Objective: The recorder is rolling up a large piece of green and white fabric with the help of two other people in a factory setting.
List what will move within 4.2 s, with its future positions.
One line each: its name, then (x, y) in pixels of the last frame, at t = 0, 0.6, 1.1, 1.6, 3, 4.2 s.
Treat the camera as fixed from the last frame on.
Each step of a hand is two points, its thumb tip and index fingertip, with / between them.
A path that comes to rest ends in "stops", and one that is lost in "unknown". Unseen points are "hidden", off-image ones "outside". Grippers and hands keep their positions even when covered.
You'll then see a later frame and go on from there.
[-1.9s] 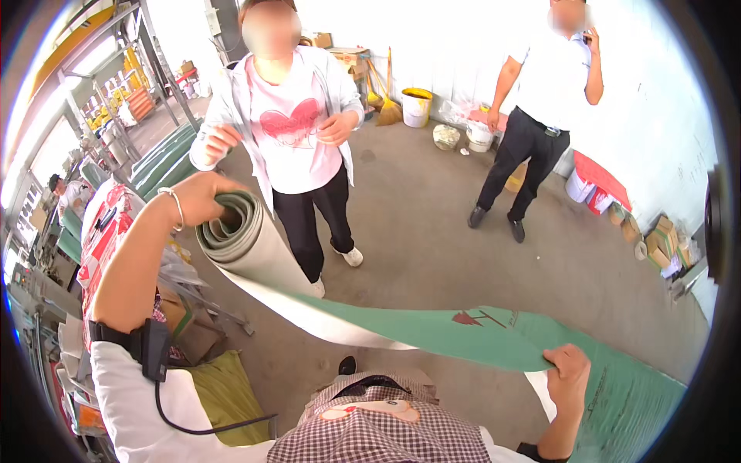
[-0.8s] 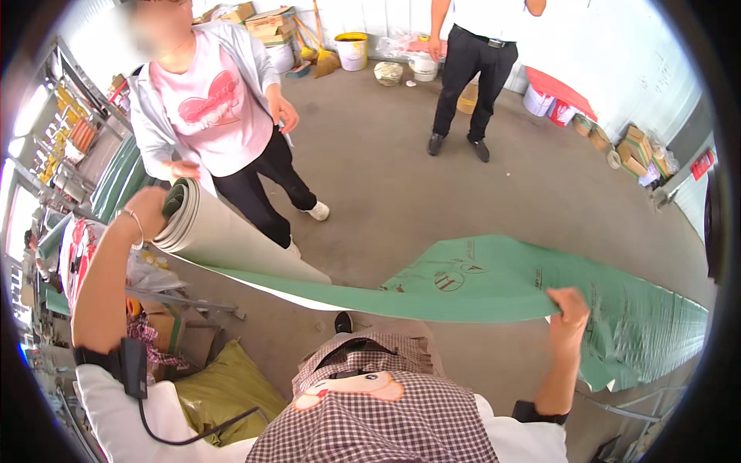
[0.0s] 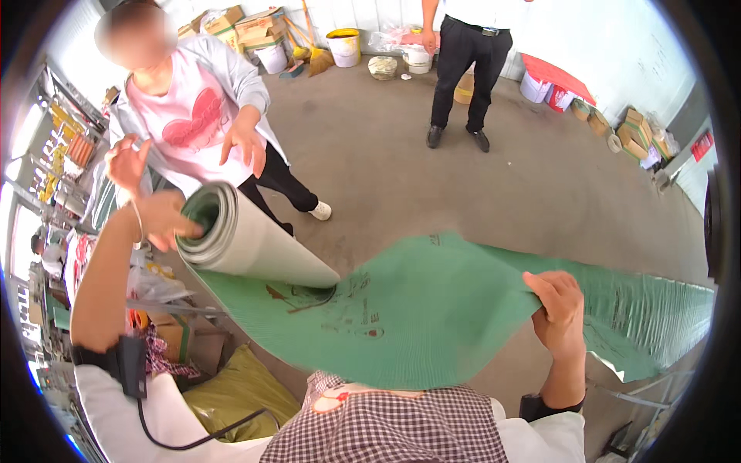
long green and white fabric roll: (405, 307) (432, 274) (458, 285) (442, 280) (456, 281) (466, 252)
left hand: (190, 241)/(185, 237) (171, 214)/(180, 207) (164, 220)/(172, 213) (175, 193)/(192, 175) (226, 176)/(239, 161) (212, 140)/(225, 127)
right hand: (540, 301)/(531, 293) (538, 318)/(536, 308) (549, 329)/(543, 316) (562, 334)/(559, 320) (526, 304)/(524, 292) (569, 227)/(563, 229)

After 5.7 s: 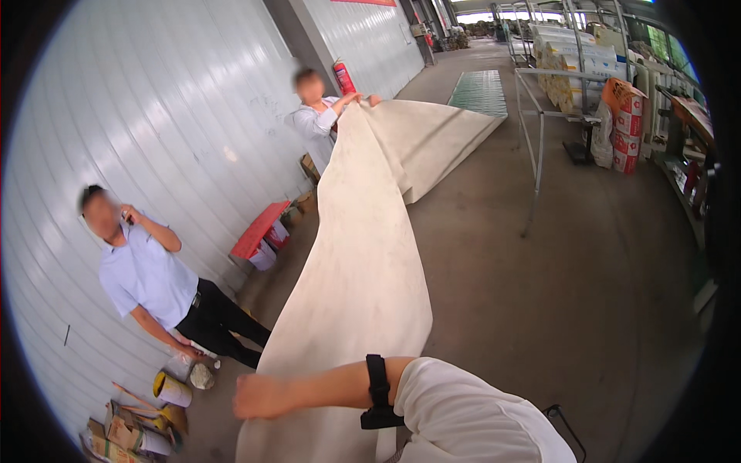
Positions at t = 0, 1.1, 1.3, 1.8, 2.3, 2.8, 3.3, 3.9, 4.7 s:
long green and white fabric roll: (359, 272) (314, 303) (313, 302) (329, 315) (330, 320) (339, 323) (351, 324) (354, 326) (320, 332)
left hand: outside outside outside outside/(185, 452) outside/(192, 452) outside/(200, 462) outside outside outside
right hand: (254, 413)/(255, 411) (242, 416)/(239, 421) (240, 428)/(238, 434) (239, 435)/(232, 438) (270, 433)/(267, 436) (290, 404)/(286, 403) (287, 403)/(285, 402) (291, 400)/(288, 397) (233, 399)/(226, 398)

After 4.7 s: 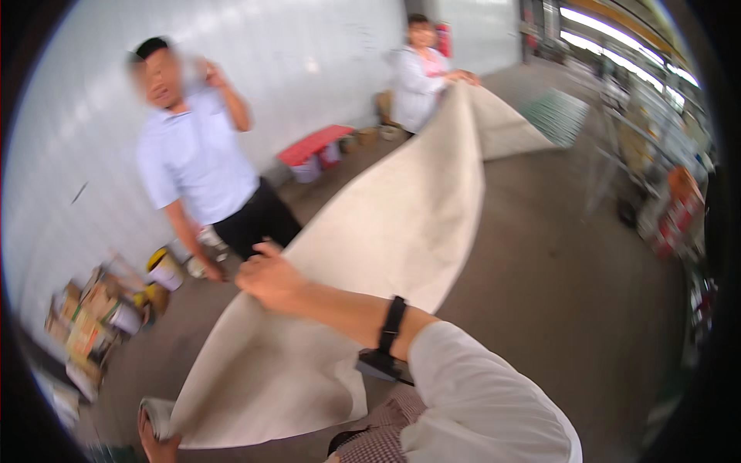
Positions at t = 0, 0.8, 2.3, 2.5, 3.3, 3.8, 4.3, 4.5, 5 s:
long green and white fabric roll: (370, 249) (367, 254) (381, 264) (362, 270) (336, 315) (354, 284) (332, 288) (277, 377) (287, 423)
left hand: (175, 432)/(149, 409) (199, 369)/(180, 363) (200, 355)/(174, 341) (201, 358)/(177, 346) (196, 360)/(174, 352) (200, 386)/(179, 384) (202, 409)/(180, 408) (212, 411)/(186, 404) (238, 453)/(217, 456)
right hand: (258, 286)/(251, 284) (301, 265)/(301, 241) unknown

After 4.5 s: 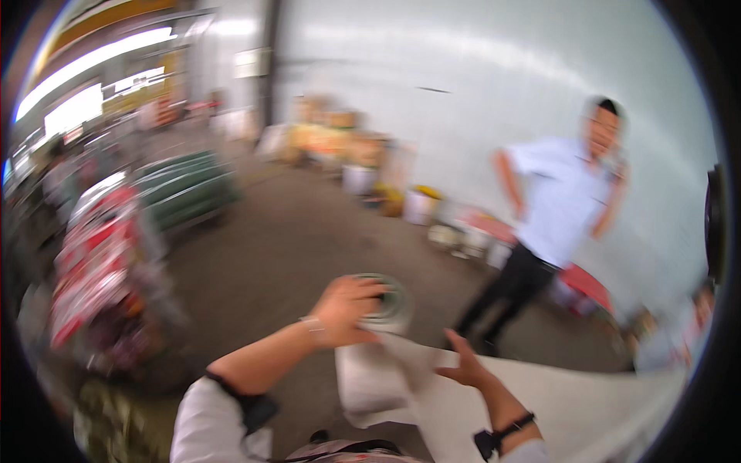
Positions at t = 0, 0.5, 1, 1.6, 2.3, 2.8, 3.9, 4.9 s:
long green and white fabric roll: (446, 399) (370, 399) (329, 410) (411, 429) (487, 444) (502, 441) (461, 448) (483, 435)
left hand: (373, 341)/(371, 314) (339, 378)/(327, 359) (255, 387)/(264, 373) (241, 407)/(228, 382) (304, 430)/(276, 382) (228, 369)/(242, 364) (245, 419)/(272, 381) (272, 411)/(276, 394)
right hand: (436, 374)/(445, 335) (479, 366)/(479, 363) (463, 337)/(467, 329) (508, 352)/(510, 353) (512, 387)/(515, 385) (511, 391)/(516, 390) (512, 392)/(512, 388) (521, 390)/(524, 386)

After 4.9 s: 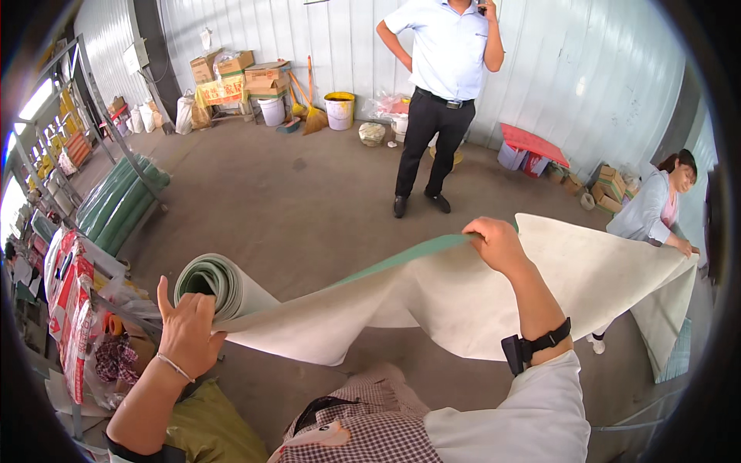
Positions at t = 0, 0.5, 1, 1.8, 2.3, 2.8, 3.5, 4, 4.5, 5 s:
long green and white fabric roll: (434, 295) (449, 304) (439, 318) (438, 321) (424, 341) (367, 350) (392, 355) (451, 407) (469, 397) (480, 381)
left hand: (215, 336)/(207, 314) (191, 343)/(196, 309) (192, 325)/(193, 310) (192, 309)/(196, 297) (222, 342)/(209, 305) (202, 310)/(210, 299) (175, 328)/(194, 312) (172, 351)/(183, 337) (199, 327)/(200, 324) (216, 319)/(223, 336)
right hand: (469, 240)/(469, 234) (448, 259)/(451, 256) (474, 266)/(476, 263) (510, 259)/(510, 253) (503, 291)/(501, 289) (528, 268)/(527, 262) (538, 293)/(540, 289) (548, 354)/(547, 348) (566, 340)/(567, 340) (582, 331)/(582, 327)

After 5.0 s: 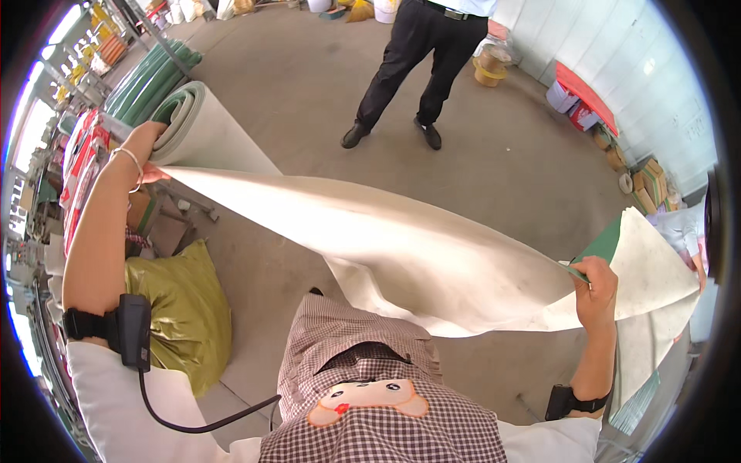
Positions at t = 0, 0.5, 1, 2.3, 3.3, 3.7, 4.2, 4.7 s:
long green and white fabric roll: (399, 255) (403, 281) (392, 317) (365, 365) (410, 342) (419, 329) (427, 373) (433, 396)
left hand: (168, 127)/(173, 147) (169, 124)/(176, 134) (126, 166)/(138, 176) (132, 326)/(137, 322) (131, 321)/(141, 328) (120, 305)/(127, 309) (118, 265)/(127, 273) (127, 208)/(133, 220)
right hand: (572, 279)/(573, 273) (585, 299)/(588, 294) (533, 373)/(534, 365) (618, 377)/(616, 370) (583, 364)/(587, 347) (621, 344)/(622, 336) (638, 354)/(642, 344) (640, 382)/(644, 374)

